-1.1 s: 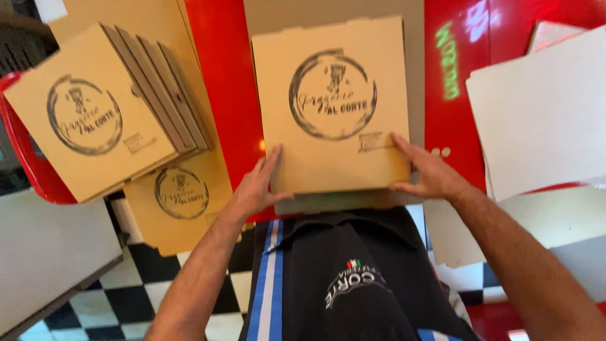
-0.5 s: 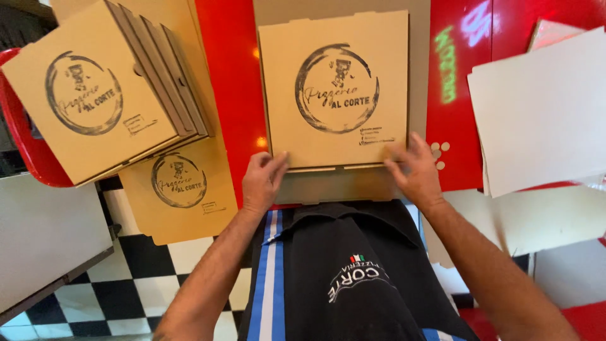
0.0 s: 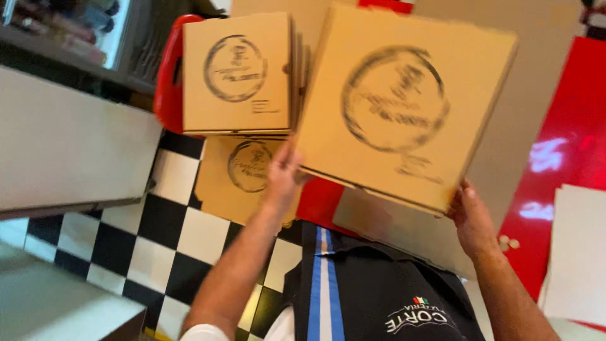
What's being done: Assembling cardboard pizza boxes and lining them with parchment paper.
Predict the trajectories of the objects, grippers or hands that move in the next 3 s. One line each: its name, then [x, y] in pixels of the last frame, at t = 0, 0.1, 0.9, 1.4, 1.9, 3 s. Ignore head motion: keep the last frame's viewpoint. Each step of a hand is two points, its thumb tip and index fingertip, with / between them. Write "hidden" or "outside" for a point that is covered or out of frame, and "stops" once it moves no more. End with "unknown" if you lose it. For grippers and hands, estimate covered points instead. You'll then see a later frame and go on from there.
folded cardboard pizza box with logo: [402, 106] [337, 69] [241, 51] stops
flat plain brown cardboard box blank: [507, 128] [507, 128] [507, 128] [456, 144] [463, 158] [463, 149]
left hand: [299, 154]/[294, 135] [247, 136]/[242, 121] [251, 112]/[251, 117] [366, 163]/[355, 145] [375, 152]/[364, 142] [341, 175]/[358, 174]
right hand: [470, 187]/[455, 177] [460, 184]/[442, 172] [466, 228]/[475, 226] [487, 218]/[506, 214] [505, 218]/[517, 214] [494, 232]/[481, 219]

